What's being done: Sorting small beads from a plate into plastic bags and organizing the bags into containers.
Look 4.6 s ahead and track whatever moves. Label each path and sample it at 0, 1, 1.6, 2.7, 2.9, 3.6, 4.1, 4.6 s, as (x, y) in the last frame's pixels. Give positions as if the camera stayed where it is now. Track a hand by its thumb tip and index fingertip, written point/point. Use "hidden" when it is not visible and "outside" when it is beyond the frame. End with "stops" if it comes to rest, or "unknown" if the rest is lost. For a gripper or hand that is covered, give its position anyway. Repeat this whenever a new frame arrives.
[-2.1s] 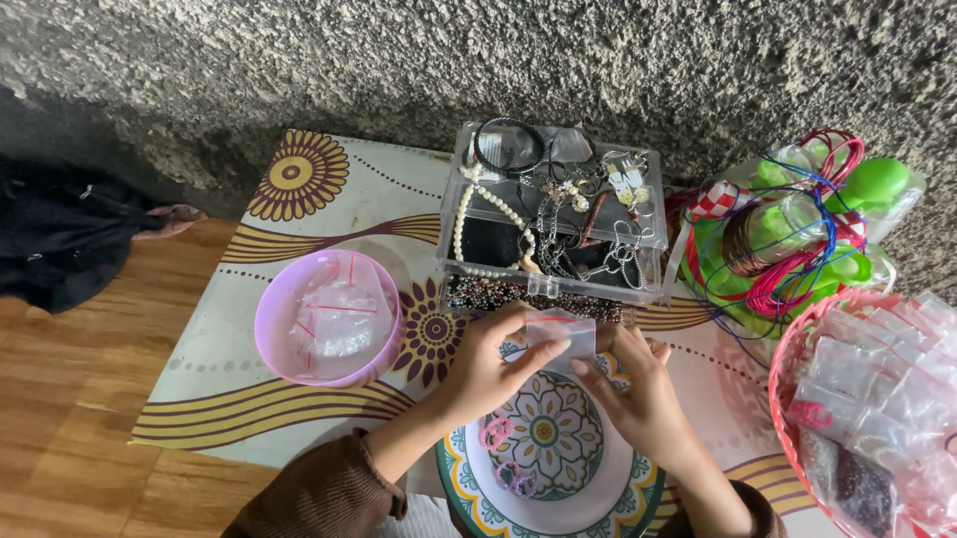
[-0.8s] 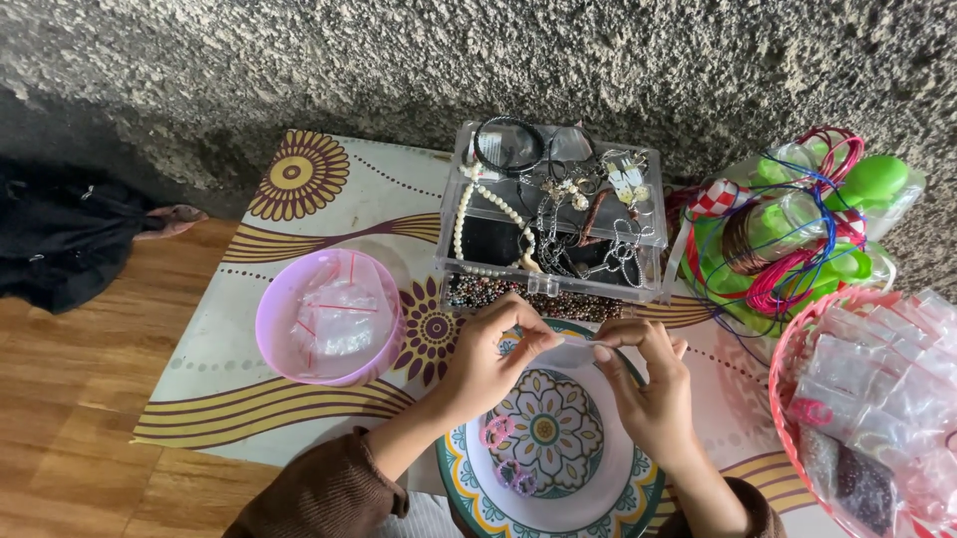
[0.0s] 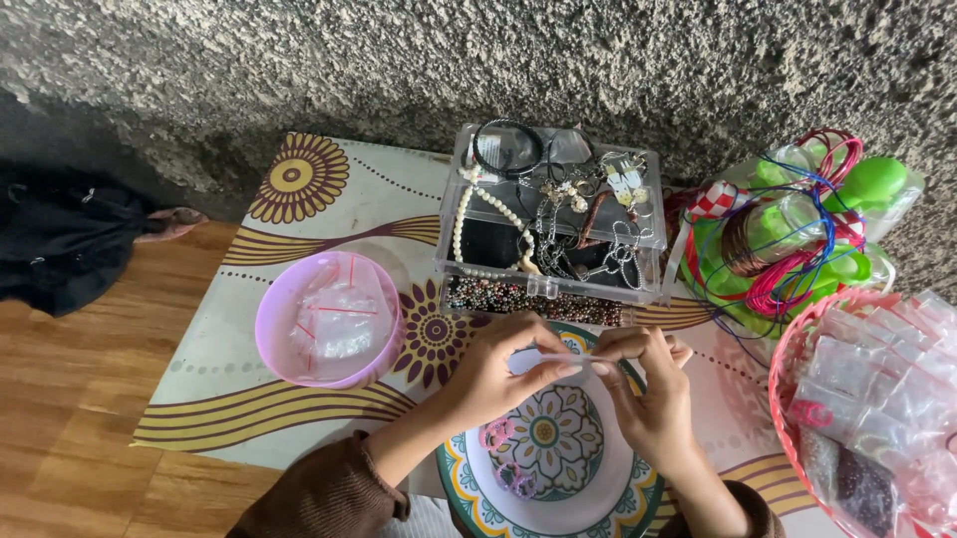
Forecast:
small zip bag with pale blue beads: (565, 362) (566, 343) (559, 340) (569, 333) (557, 335) (581, 356) (587, 354) (606, 358)
left hand: (572, 370)/(562, 361) (554, 343)/(567, 314) (557, 350)/(555, 298) (573, 374)/(570, 338) (565, 361)/(556, 348) (566, 359)/(567, 352) (568, 366)/(569, 357) (595, 377)/(604, 361)
right hand: (589, 368)/(598, 359) (592, 362)/(589, 337) (601, 354)/(592, 332) (576, 381)/(579, 351) (586, 374)/(583, 344) (577, 375)/(597, 317) (587, 372)/(605, 338) (604, 359)/(633, 347)

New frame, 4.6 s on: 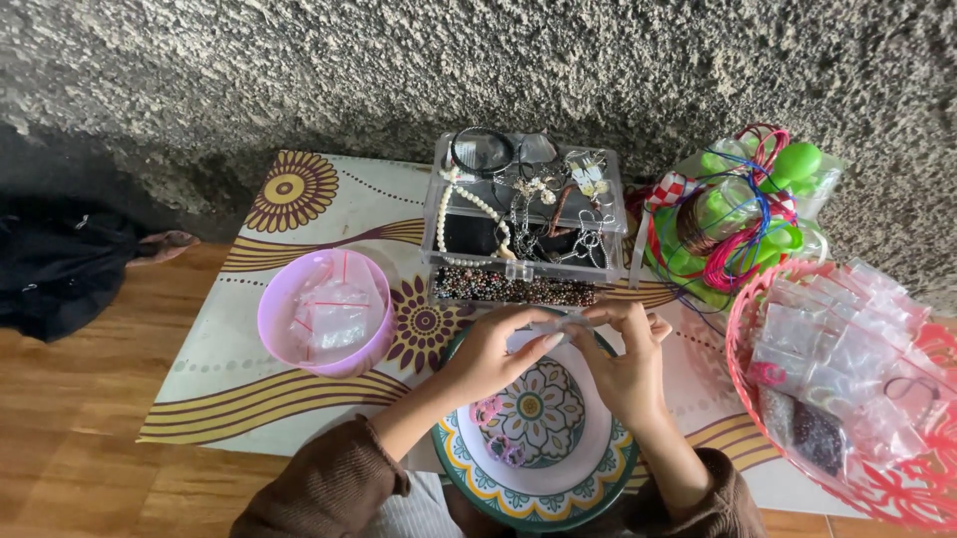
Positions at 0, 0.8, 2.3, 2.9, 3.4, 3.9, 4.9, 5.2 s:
small zip bag with pale blue beads: (567, 324) (833, 374) hidden hidden hidden hidden hidden hidden
small zip bag with red seal: hidden hidden hidden hidden hidden (391, 284) (494, 307) (504, 317)
left hand: (557, 338)/(565, 327) (801, 377)/(823, 344) (627, 327)/(610, 314) (303, 294)/(295, 287) (286, 300)/(297, 282) (408, 307)/(357, 244) (512, 332)/(487, 267) (515, 335)/(499, 279)
right hand: (566, 328)/(588, 313) (852, 405)/(900, 369) (670, 372)/(685, 329) (370, 298)/(358, 274) (348, 298)/(351, 288) (414, 284)/(426, 277) (524, 337)/(500, 320) (525, 336)/(505, 308)

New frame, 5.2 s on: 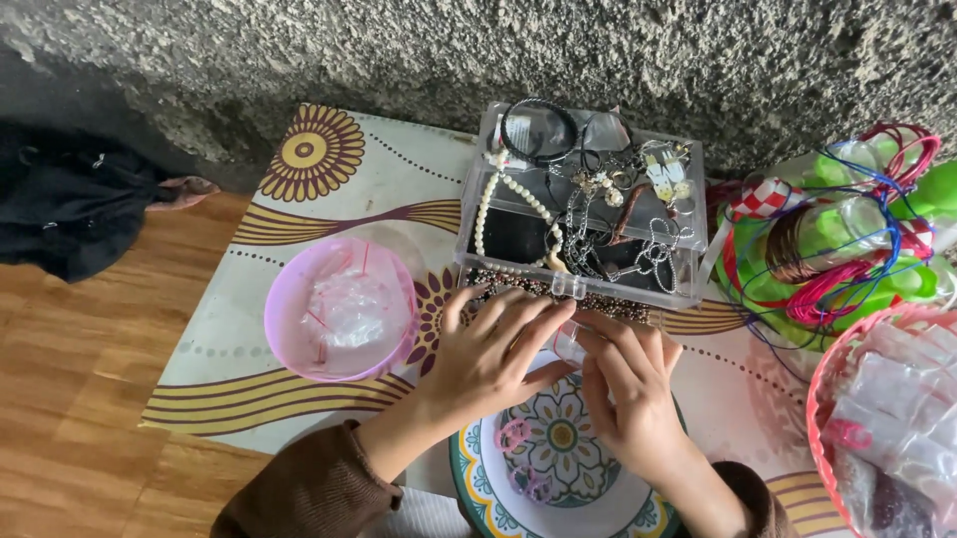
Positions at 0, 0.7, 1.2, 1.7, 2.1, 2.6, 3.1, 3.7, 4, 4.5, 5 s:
small zip bag with red seal: (567, 342) (537, 321) (538, 329) (542, 342) (552, 357) (559, 362) (556, 363) (558, 360) (559, 363) (561, 376) (547, 324)
bunch of pink bead rings: (514, 435) (514, 435) (530, 419) (573, 384) (615, 350) (586, 370) hidden hidden hidden hidden hidden
single pink bead ring: (541, 489) (541, 489) (541, 489) (541, 489) (541, 489) (541, 489) (541, 489) (552, 470) (557, 452) (574, 390) hidden
left hand: (575, 359)/(567, 299) (558, 347)/(535, 278) (560, 352)/(541, 286) (566, 364)/(550, 292) (581, 389)/(570, 314) (583, 395)/(578, 319) (583, 392)/(578, 320) (580, 390)/(576, 318) (582, 393)/(578, 320) (586, 403)/(583, 328) (539, 345)/(570, 323)
right hand: (590, 367)/(570, 333) (532, 440)/(520, 404) (534, 426)/(527, 406) (577, 364)/(577, 349) (622, 355)/(631, 344) (588, 378)/(594, 366) (611, 366)/(607, 350) (563, 473)/(572, 464) (593, 390)/(594, 363) (599, 379)/(595, 376) (613, 349)/(619, 319)

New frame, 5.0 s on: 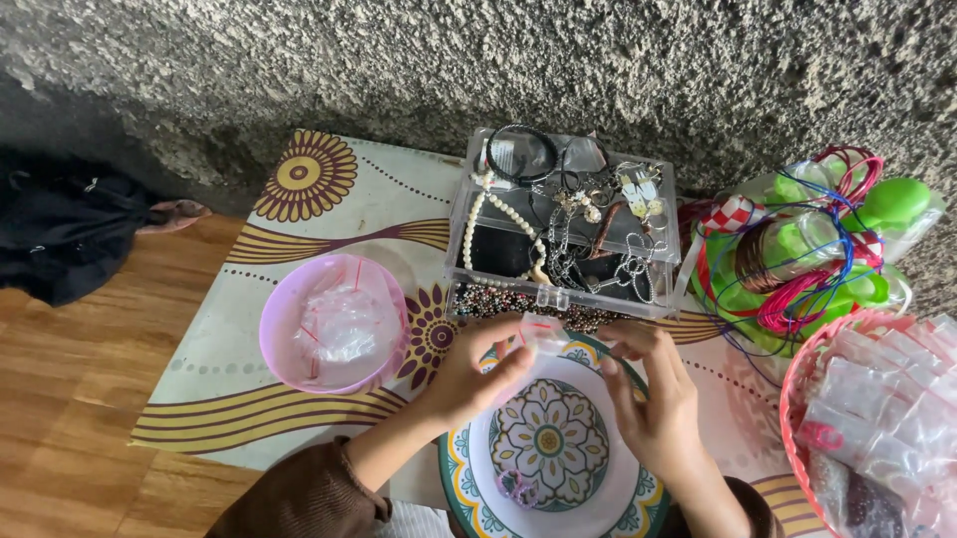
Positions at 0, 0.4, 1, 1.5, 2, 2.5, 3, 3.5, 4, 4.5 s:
small zip bag with red seal: (541, 336) (536, 356) (550, 331) (575, 350) (571, 360) (573, 364) (572, 363) (591, 351) (579, 335) (579, 395)
bunch of pink bead rings: hidden (535, 390) hidden hidden hidden hidden hidden (581, 386) (567, 371) hidden
left hand: (534, 356)/(562, 336) (510, 344)/(557, 321) (559, 374)/(561, 354) (567, 394)/(555, 380) (556, 366)/(545, 359) (558, 372)/(548, 369) (558, 368)/(545, 365) (565, 383)/(560, 373) (551, 362)/(551, 353) (549, 372)/(563, 370)
right hand: (603, 361)/(608, 332) (553, 402)/(555, 387) (567, 390)/(576, 382) (597, 372)/(596, 338) (587, 378)/(584, 369) (591, 374)/(593, 375) (585, 383)/(595, 378) (617, 366)/(616, 342) (584, 374)/(584, 355) (600, 379)/(584, 370)

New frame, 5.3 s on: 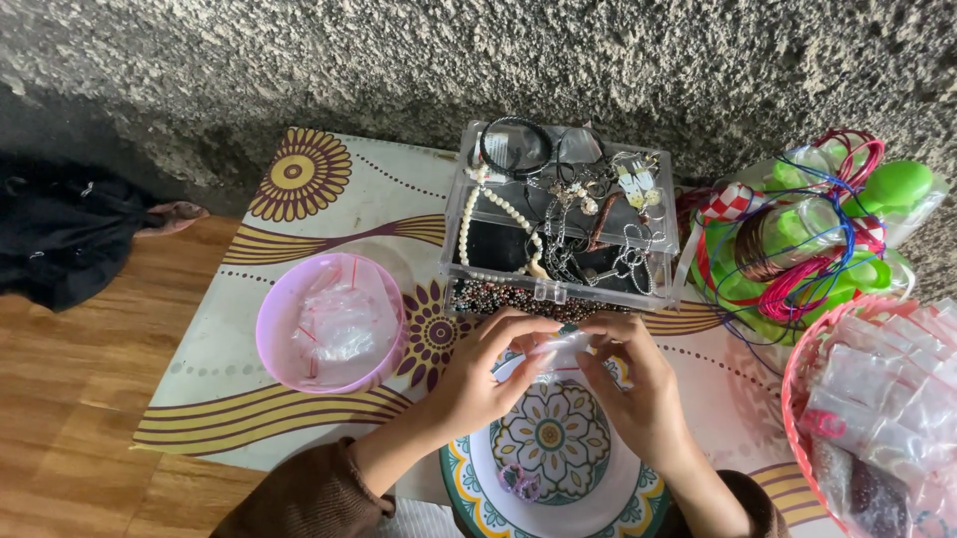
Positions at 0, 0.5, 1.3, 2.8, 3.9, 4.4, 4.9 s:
small zip bag with red seal: (562, 353) (590, 341) (576, 362) (816, 407) (850, 437) stops
left hand: (548, 357)/(556, 324) (559, 400)/(573, 339) (562, 377)/(554, 355) (815, 395)/(820, 401) (801, 377)/(804, 365) (545, 375)/(529, 381) (284, 346)/(268, 366)
right hand: (580, 363)/(583, 327) (639, 344)/(600, 309) (578, 376)/(597, 327) (815, 411)/(826, 403) (890, 412)/(922, 355) (604, 411)/(613, 356) (374, 343)/(342, 318)

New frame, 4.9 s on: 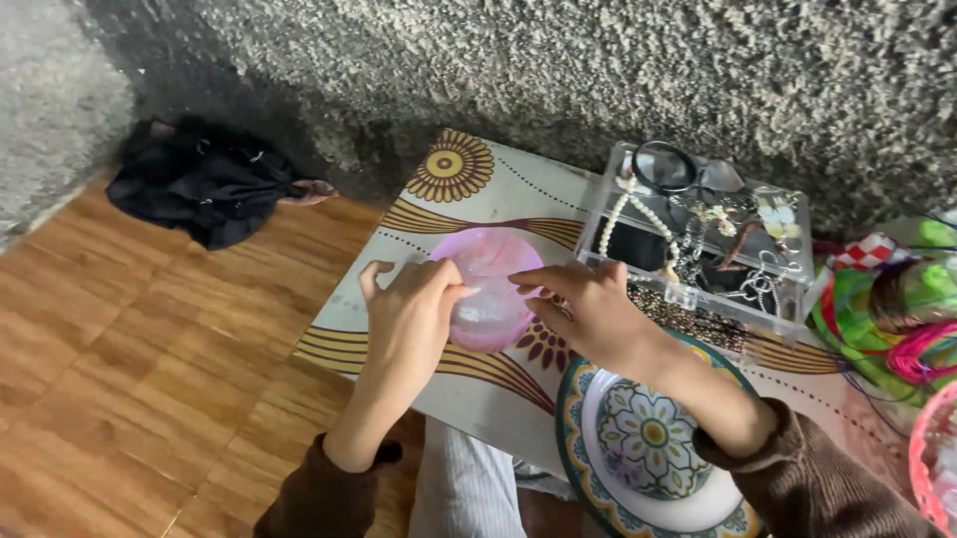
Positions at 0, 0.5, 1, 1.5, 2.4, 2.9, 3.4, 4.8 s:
small zip bag with red seal: hidden hidden (540, 286) (683, 355) (680, 322) (671, 343) (674, 354) (666, 347)
purple bead rings: (619, 465) (619, 465) (619, 465) (619, 465) (638, 421) (717, 345) (706, 367) hidden
left hand: (473, 283)/(459, 295) (477, 290)/(454, 282) (562, 310)/(516, 240) (698, 392)/(688, 324) (687, 340)/(695, 290) (687, 360)/(692, 329) (690, 391)/(694, 321) (676, 367)/(675, 314)
right hand: (536, 302)/(515, 275) (485, 282)/(472, 256) (551, 272)/(552, 210) (708, 343)/(716, 298) (649, 407)/(656, 399) (727, 349)/(743, 348) (718, 368)/(740, 358) (633, 449)/(631, 425)

